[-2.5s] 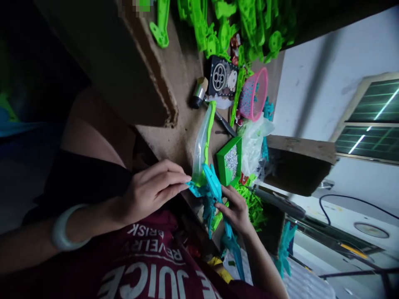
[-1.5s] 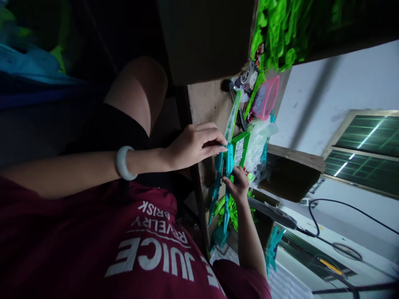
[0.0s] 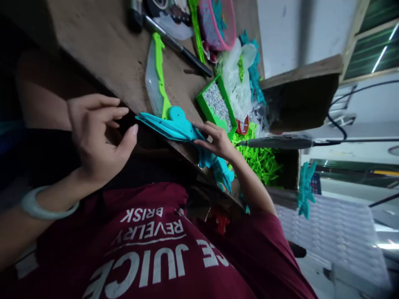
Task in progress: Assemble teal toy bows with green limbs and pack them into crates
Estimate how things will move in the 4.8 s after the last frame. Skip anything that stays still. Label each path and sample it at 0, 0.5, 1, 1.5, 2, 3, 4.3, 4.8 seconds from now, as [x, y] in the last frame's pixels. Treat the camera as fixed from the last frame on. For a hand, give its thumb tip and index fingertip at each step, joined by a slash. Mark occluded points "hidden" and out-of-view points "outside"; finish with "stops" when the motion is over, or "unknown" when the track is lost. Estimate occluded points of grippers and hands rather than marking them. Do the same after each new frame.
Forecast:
teal toy bow with green limbs: [201, 145] [197, 143] [199, 147] [200, 145] [204, 146] [210, 148] [215, 150] [216, 151]
gray electric screwdriver: [277, 143] [277, 143] [277, 143] [277, 143] [277, 143] [277, 143] [293, 123] [292, 137]
left hand: [139, 130]/[136, 108] [193, 163]/[211, 162] [202, 165]/[218, 158] [202, 166]/[213, 157] [197, 161]/[210, 151] [194, 163]/[222, 160] [217, 152]/[226, 150] unknown
right hand: [195, 142]/[191, 124] [195, 140]/[194, 122] [229, 185]/[232, 175] [227, 184]/[228, 182] [219, 185]/[220, 181] [232, 200]/[237, 200] [274, 113]/[271, 112] [271, 128]/[277, 125]

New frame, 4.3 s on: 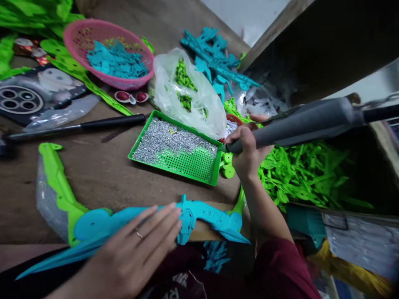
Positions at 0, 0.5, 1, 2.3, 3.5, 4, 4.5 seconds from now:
teal toy bow with green limbs: [181, 218] [184, 217] [184, 217] [184, 215] [188, 213] [183, 213] [186, 211]
gray electric screwdriver: [293, 126] [306, 155] [282, 135] [308, 119] [264, 258] [259, 187] [256, 143]
right hand: [243, 126]/[244, 121] [252, 153]/[263, 140] [237, 134]/[245, 125] [272, 130]/[268, 103] [219, 235]/[210, 214] unknown

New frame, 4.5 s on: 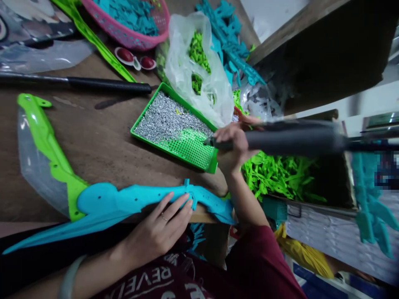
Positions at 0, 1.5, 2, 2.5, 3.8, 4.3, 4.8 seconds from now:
teal toy bow with green limbs: [185, 197] [187, 201] [187, 208] [164, 236] [164, 239] [151, 244] [132, 252]
gray electric screwdriver: [277, 139] [290, 274] [289, 238] [175, 173] stops
left hand: [180, 228]/[193, 214] [180, 218]/[190, 205] [183, 233]/[192, 219] [69, 241]/[94, 225] [97, 251]/[115, 219] [89, 261]/[112, 234] [103, 257]/[114, 236]
right hand: [240, 137]/[244, 126] [227, 251]/[234, 232] [259, 227]/[255, 210] [117, 260]/[120, 213] [89, 252]/[108, 230] [97, 247]/[110, 224] [99, 249]/[105, 226]

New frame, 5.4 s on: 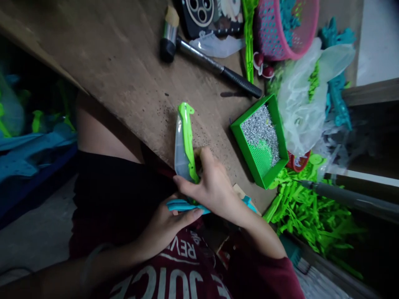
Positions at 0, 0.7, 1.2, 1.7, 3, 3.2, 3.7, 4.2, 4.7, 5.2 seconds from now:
teal toy bow with green limbs: [209, 208] [214, 198] [211, 197] [209, 196] [212, 201] [211, 204] [220, 204] stops
left hand: [202, 208]/[198, 206] [208, 208]/[201, 205] [205, 207]/[198, 203] [201, 205]/[196, 198] [203, 211]/[201, 202] [194, 202]/[198, 197] [194, 204]/[194, 196] [196, 213]/[197, 204] [194, 220]/[201, 201] [194, 217]/[200, 205]
right hand: [175, 176]/[193, 163] [200, 152]/[211, 147] [198, 151]/[212, 147] [197, 150]/[212, 146] [189, 160]/[198, 150] [188, 169]/[203, 140] [195, 217]/[209, 178] [198, 215]/[209, 183] [198, 216]/[208, 183] unknown

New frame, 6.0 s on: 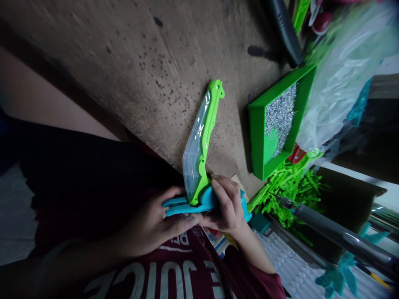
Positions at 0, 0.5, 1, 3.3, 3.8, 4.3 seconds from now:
teal toy bow with green limbs: [217, 201] [221, 203] [230, 215] [236, 212] [237, 215] [278, 261]
left hand: [198, 217]/[196, 203] [202, 207]/[201, 200] [200, 206]/[192, 209] [204, 201]/[196, 209] [209, 200]/[198, 200] [232, 248]/[225, 220]
right hand: [193, 213]/[215, 181] [195, 209]/[213, 182] [205, 171]/[204, 141] unknown

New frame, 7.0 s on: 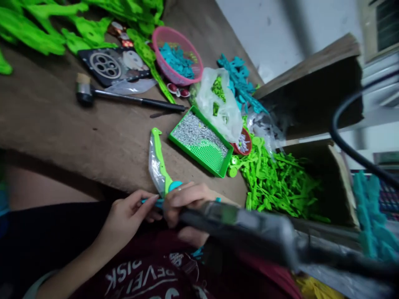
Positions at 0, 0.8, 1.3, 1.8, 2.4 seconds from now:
teal toy bow with green limbs: [193, 212] [216, 206] [196, 201] [217, 207] [211, 207]
gray electric screwdriver: hidden [256, 132] [250, 197] [288, 147] [257, 129]
left hand: [154, 199]/[153, 204] [181, 200]/[178, 180] [184, 197]/[180, 180] [197, 201]/[202, 189] [194, 198]/[190, 189]

